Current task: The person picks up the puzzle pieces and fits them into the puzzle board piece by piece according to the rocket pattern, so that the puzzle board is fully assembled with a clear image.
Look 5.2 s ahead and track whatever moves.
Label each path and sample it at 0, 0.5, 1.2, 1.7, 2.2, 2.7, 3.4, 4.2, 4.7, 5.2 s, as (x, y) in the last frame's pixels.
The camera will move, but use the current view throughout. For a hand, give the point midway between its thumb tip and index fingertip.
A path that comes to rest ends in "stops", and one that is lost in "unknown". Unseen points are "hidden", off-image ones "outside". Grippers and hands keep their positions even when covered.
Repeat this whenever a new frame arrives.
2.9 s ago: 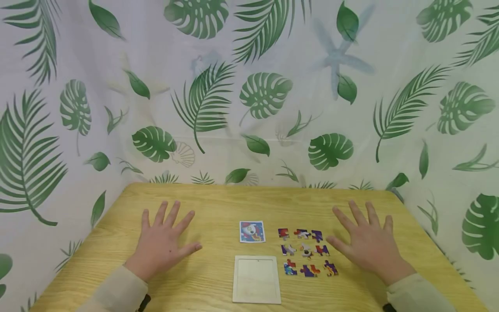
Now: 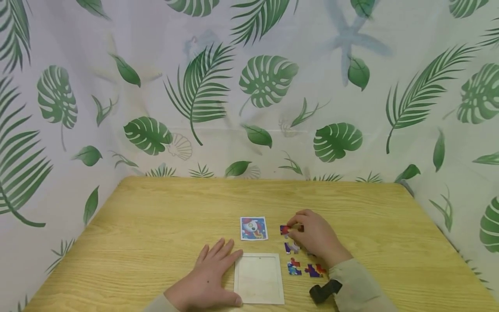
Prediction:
red and purple corner puzzle piece: (285, 231) (286, 229) (277, 233) (251, 253) (245, 263) stops
right hand: (293, 223) (294, 223) (285, 229) (263, 246) (255, 254) (256, 254) (259, 249) (302, 219) (313, 220) (312, 222)

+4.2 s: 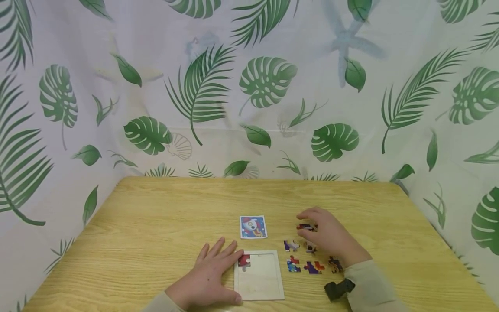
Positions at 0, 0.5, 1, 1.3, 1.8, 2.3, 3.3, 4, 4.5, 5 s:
red, white and purple edge puzzle piece: (305, 227) (305, 227) (306, 227) (305, 228) (306, 228) (306, 228) (272, 242) (256, 258) stops
right hand: (301, 218) (311, 219) (310, 221) (310, 221) (310, 222) (310, 223) (281, 235) (264, 249) stops

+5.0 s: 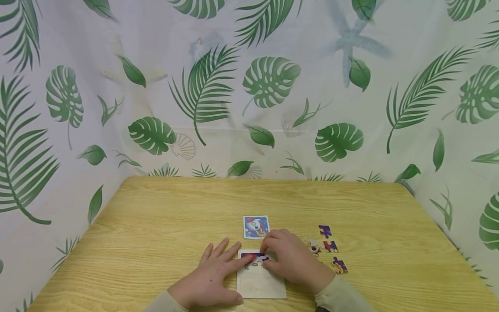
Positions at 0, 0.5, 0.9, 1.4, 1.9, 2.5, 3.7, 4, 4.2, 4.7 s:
right hand: (267, 250) (269, 252) (270, 250) (270, 250) (270, 248) (296, 224) (329, 222) stops

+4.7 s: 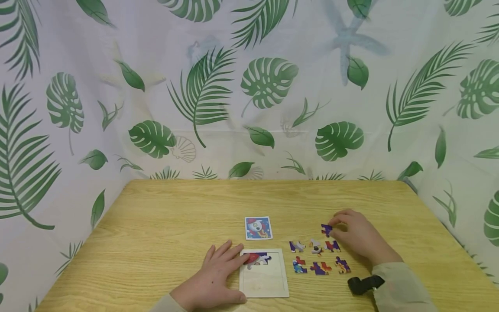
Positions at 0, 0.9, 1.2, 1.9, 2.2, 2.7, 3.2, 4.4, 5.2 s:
dark purple corner puzzle piece: (327, 229) (316, 229) (303, 230) (278, 251) (274, 256) stops
right hand: (330, 223) (319, 222) (308, 224) (285, 243) (282, 247) (281, 249) (279, 248) (277, 249) (283, 243)

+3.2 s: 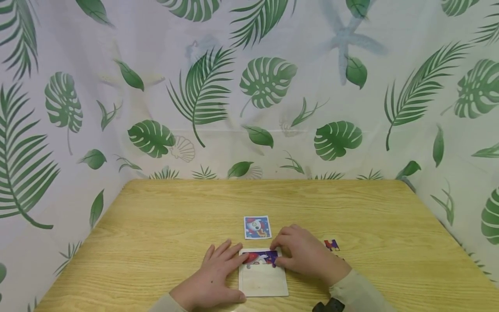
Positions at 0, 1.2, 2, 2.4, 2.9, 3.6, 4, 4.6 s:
white puzzle piece with purple edge: (296, 246) (296, 246) (296, 246) (296, 246) (295, 245) (294, 245) (293, 246) (282, 248)
right hand: (279, 248) (277, 248) (282, 242) (299, 226) (302, 236) (299, 239) (299, 240) (288, 242)

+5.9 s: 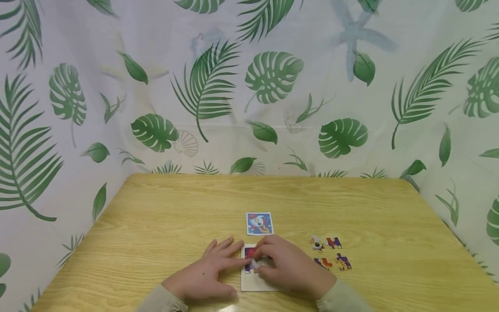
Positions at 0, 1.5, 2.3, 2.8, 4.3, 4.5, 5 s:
right hand: (263, 255) (264, 256) (271, 249) (297, 229) (319, 235) stops

